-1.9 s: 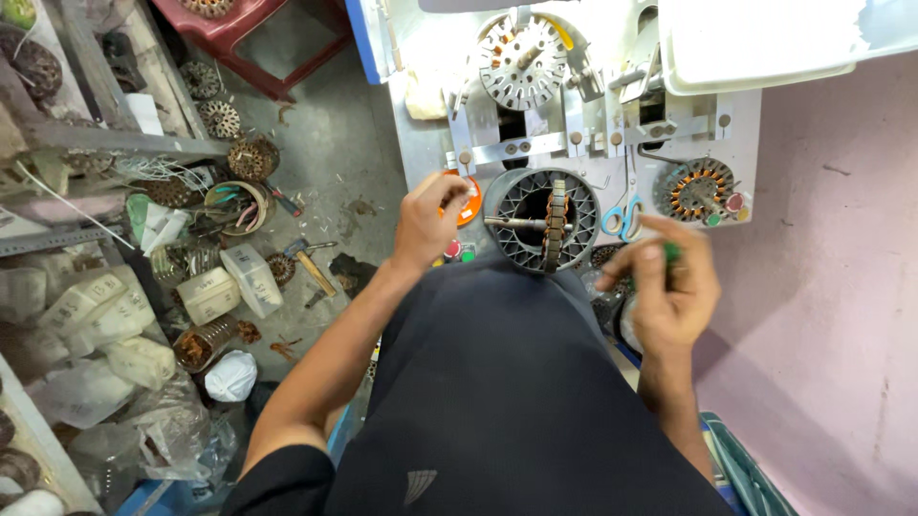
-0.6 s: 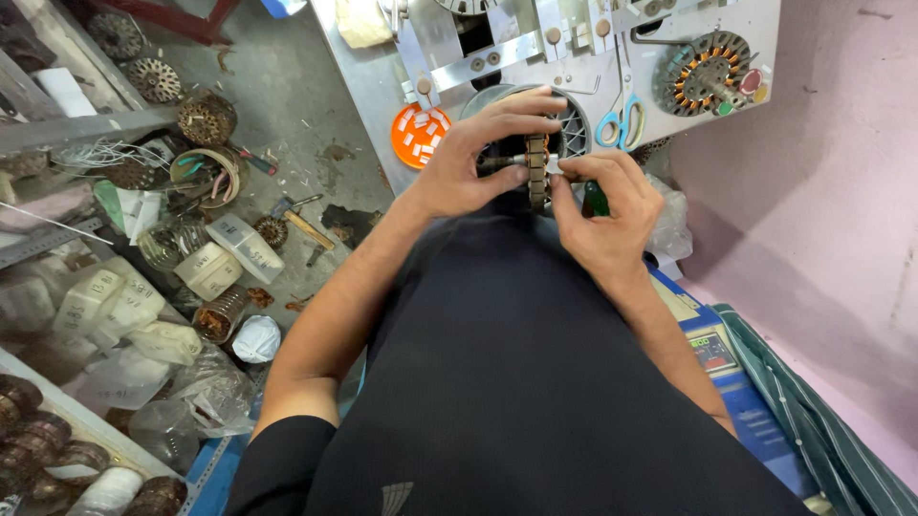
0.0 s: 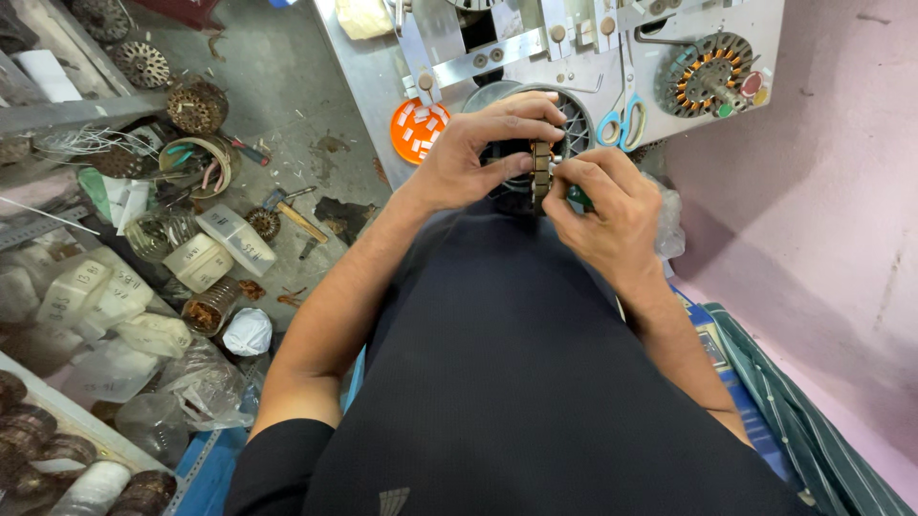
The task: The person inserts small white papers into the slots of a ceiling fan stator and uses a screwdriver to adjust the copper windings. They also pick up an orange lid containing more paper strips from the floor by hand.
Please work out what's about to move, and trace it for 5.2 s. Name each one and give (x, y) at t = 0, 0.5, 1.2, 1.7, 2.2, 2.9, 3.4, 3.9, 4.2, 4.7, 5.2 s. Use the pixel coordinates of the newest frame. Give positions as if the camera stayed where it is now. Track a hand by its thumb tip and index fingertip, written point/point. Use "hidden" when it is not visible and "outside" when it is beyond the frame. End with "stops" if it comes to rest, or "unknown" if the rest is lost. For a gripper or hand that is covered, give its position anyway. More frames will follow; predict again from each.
copper-wound fan stator with shaft: (541, 166) (534, 174) (516, 176) (539, 181) (559, 181) (560, 186) (549, 179) stops
green-handled screwdriver: (578, 196) (605, 154) (591, 155) (653, 183) (586, 219) (629, 155) (626, 174) (710, 153) (699, 163) (595, 228) (597, 214)
small white paper strip: hidden hidden hidden hidden hidden hidden hidden hidden hidden (512, 191) (553, 207)
left hand: (533, 167)/(556, 134) (531, 177)/(553, 133) (526, 180)/(550, 127) (554, 214)/(559, 118) (527, 172)/(552, 128) (525, 168)/(550, 137) (505, 153)/(503, 120) (422, 138)/(414, 127) (430, 134)/(421, 132) (486, 192)/(482, 181) (542, 204)/(541, 190)
right hand: (558, 175)/(561, 165) (558, 176)/(560, 157) (562, 176)/(571, 141) (621, 177)/(703, 163) (563, 199)/(612, 234) (593, 156)/(662, 141) (594, 172)/(662, 164) (668, 146)/(757, 135) (659, 160)/(742, 145) (536, 219)/(546, 192) (562, 199)/(571, 191)

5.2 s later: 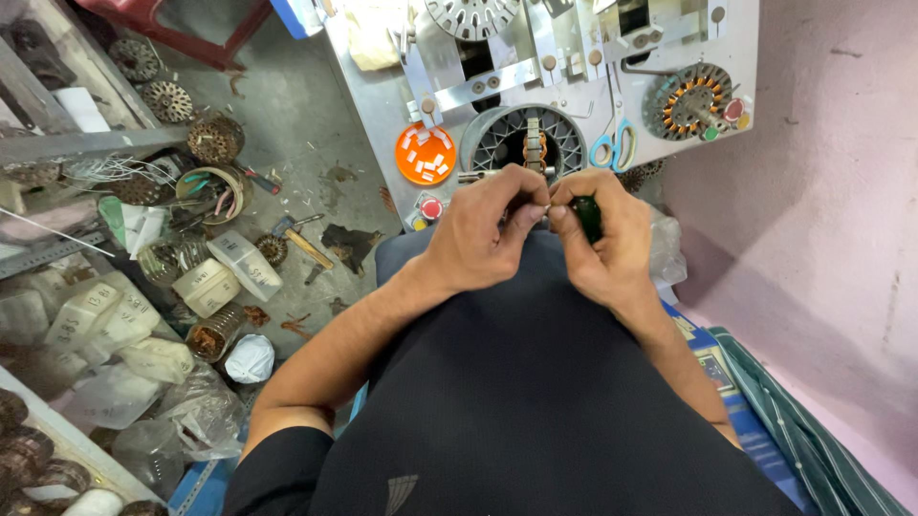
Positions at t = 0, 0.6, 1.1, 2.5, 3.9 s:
copper-wound fan stator with shaft: (535, 151) (536, 179) (531, 181) (531, 178) (538, 186)
green-handled screwdriver: (587, 218) (593, 210) (575, 208) (623, 169) (636, 187)
small white paper strip: (546, 212) (552, 180) (548, 177) hidden hidden
left hand: (536, 209)/(534, 196) (531, 186)/(549, 150) (532, 183)/(549, 152) (546, 230)/(547, 131) (530, 184)/(552, 148)
right hand: (554, 205)/(562, 196) (559, 186)/(565, 175) (552, 187)/(555, 179) (616, 170)/(641, 126) (601, 182)/(670, 170)

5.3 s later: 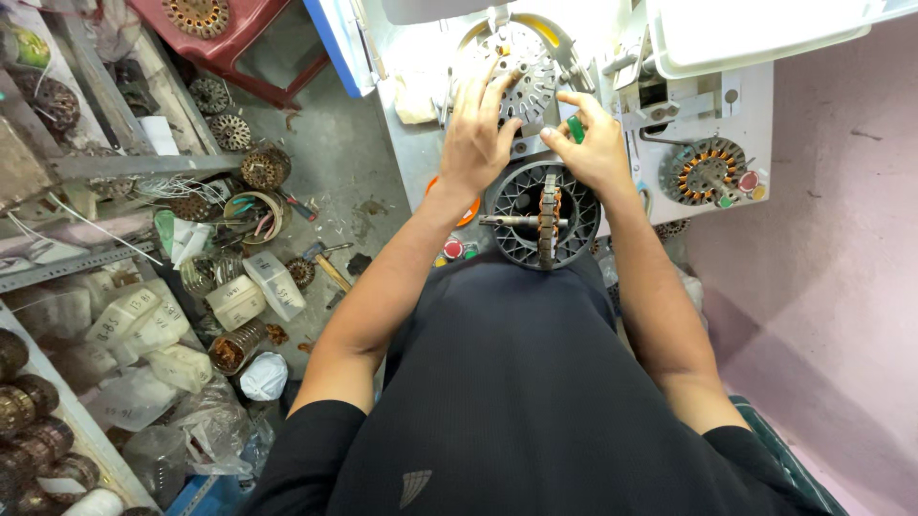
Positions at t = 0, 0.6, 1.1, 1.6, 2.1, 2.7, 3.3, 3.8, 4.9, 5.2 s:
green-handled screwdriver: (577, 129) (569, 128) (557, 111) (552, 103) (547, 97) (620, 156) (633, 201) (649, 222) (572, 268) (578, 257)
partly wound white-lined stator: (516, 72) (521, 84) (520, 72) (515, 64) (517, 56) (497, 86) stops
left hand: (518, 123)/(510, 75) (525, 127)/(503, 71) (531, 123)/(498, 67) (530, 112)/(497, 55) (533, 100)/(494, 45) (459, 201)/(455, 184) (468, 213)/(462, 204) (462, 220)/(469, 210) (519, 245)/(515, 233) (517, 220)/(511, 206)
right hand: (546, 134)/(560, 97) (542, 132)/(557, 86) (532, 126)/(554, 62) (536, 113)/(547, 55) (531, 108)/(542, 47) (596, 153)/(604, 124) (608, 192)/(616, 170) (625, 210)/(635, 191) (536, 249)/(535, 239) (550, 234)/(557, 225)

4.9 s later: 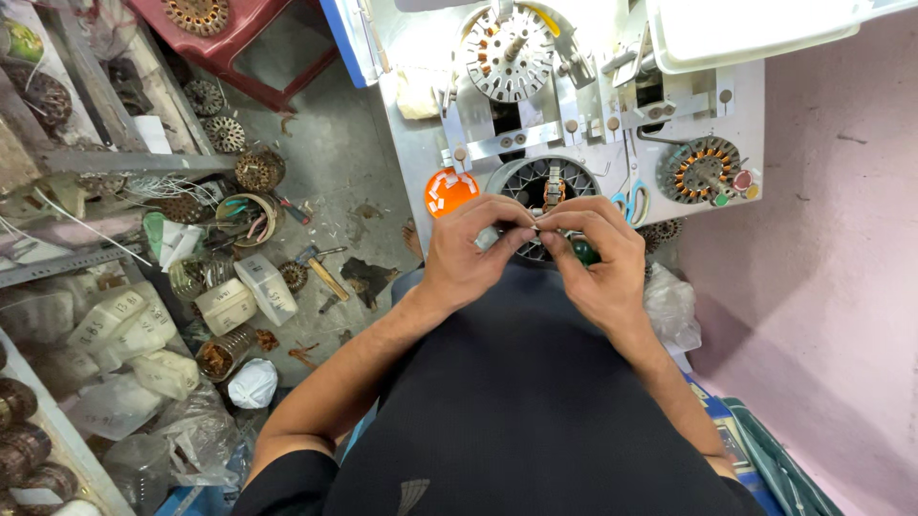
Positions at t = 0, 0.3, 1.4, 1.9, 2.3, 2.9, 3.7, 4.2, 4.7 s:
copper-wound fan stator with shaft: (554, 193) (554, 193) (554, 193) (556, 215) stops
green-handled screwdriver: (584, 251) (589, 241) (605, 248) (603, 255) (602, 250) (618, 219) (608, 209) (656, 225) (606, 269)
small white paper strip: (536, 226) (546, 220) (571, 220) (570, 222) (569, 218) (570, 222) hidden hidden hidden
left hand: (531, 229)/(527, 216) (526, 205)/(521, 191) (525, 105)/(520, 101) (549, 218)/(572, 180) (550, 218)/(569, 188) (546, 228)/(567, 192) (542, 217)/(561, 181) (566, 265)/(568, 157) (548, 221)/(575, 184)
right hand: (547, 233)/(547, 221) (560, 219)/(567, 210) (572, 226)/(585, 214) (573, 227)/(582, 219) (573, 223)/(581, 214) (576, 232)/(575, 213) (575, 228)/(584, 194) (635, 220)/(697, 206) (581, 243)/(626, 281)

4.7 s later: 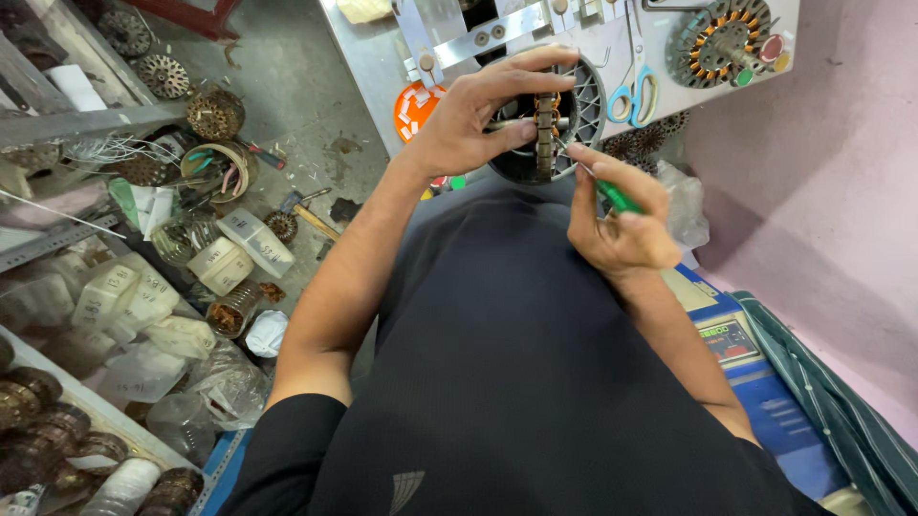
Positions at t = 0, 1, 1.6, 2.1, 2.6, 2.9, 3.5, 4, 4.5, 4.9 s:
green-handled screwdriver: (610, 191) (633, 88) (713, 110) (699, 129) (714, 140) (675, 161) (603, 199) (627, 163) (608, 168) (584, 164)
small white paper strip: hidden hidden hidden hidden hidden (500, 186) (545, 180) (582, 138) (566, 134) (560, 127)
left hand: (534, 138)/(565, 84) (536, 125)/(559, 91) (430, 141)/(419, 135) (438, 143)/(430, 136) (427, 127)/(426, 121) (481, 184)/(487, 174) (529, 186)/(527, 174) (530, 134)/(529, 94) (544, 146)/(561, 101) (542, 129)/(563, 97)
right hand: (577, 160)/(635, 205) (597, 104)/(660, 73) (670, 102)/(766, 88) (654, 113)/(740, 105) (672, 117)/(722, 104) (541, 195)/(529, 179) (557, 181)/(566, 169) (590, 140)/(599, 132) (572, 142)/(582, 131) (565, 143)/(568, 133)

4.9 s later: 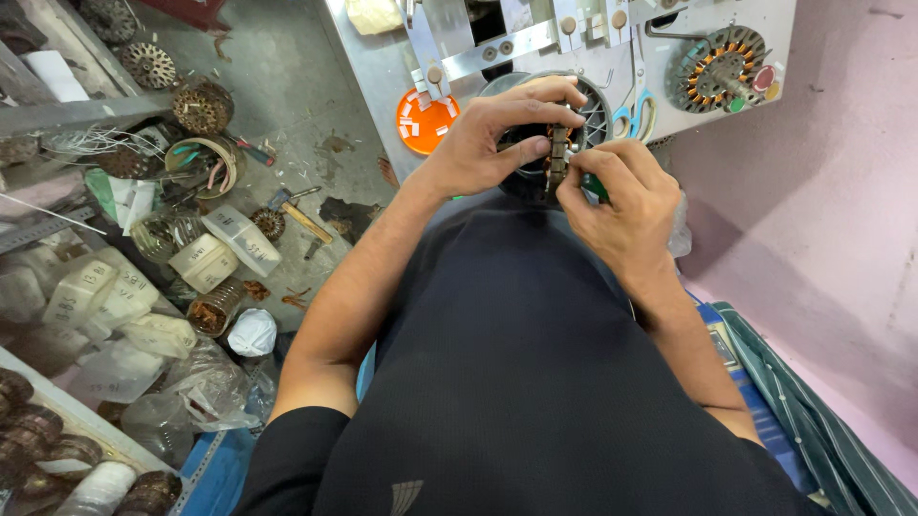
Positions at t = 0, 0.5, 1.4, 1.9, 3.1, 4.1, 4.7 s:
green-handled screwdriver: (592, 186) (625, 143) (672, 133) (668, 190) (640, 135) (704, 148) (700, 149)
left hand: (553, 150)/(575, 120) (548, 163)/(576, 118) (566, 156)/(572, 72) (564, 180)/(582, 89) (555, 153)/(579, 117) (501, 69)/(491, 17) (508, 53)/(497, 10)
right hand: (574, 165)/(579, 156) (577, 164)/(579, 143) (669, 126)/(707, 90) (623, 178)/(723, 186) (602, 142)/(667, 112) (681, 130)/(680, 112) (673, 132)/(672, 118)

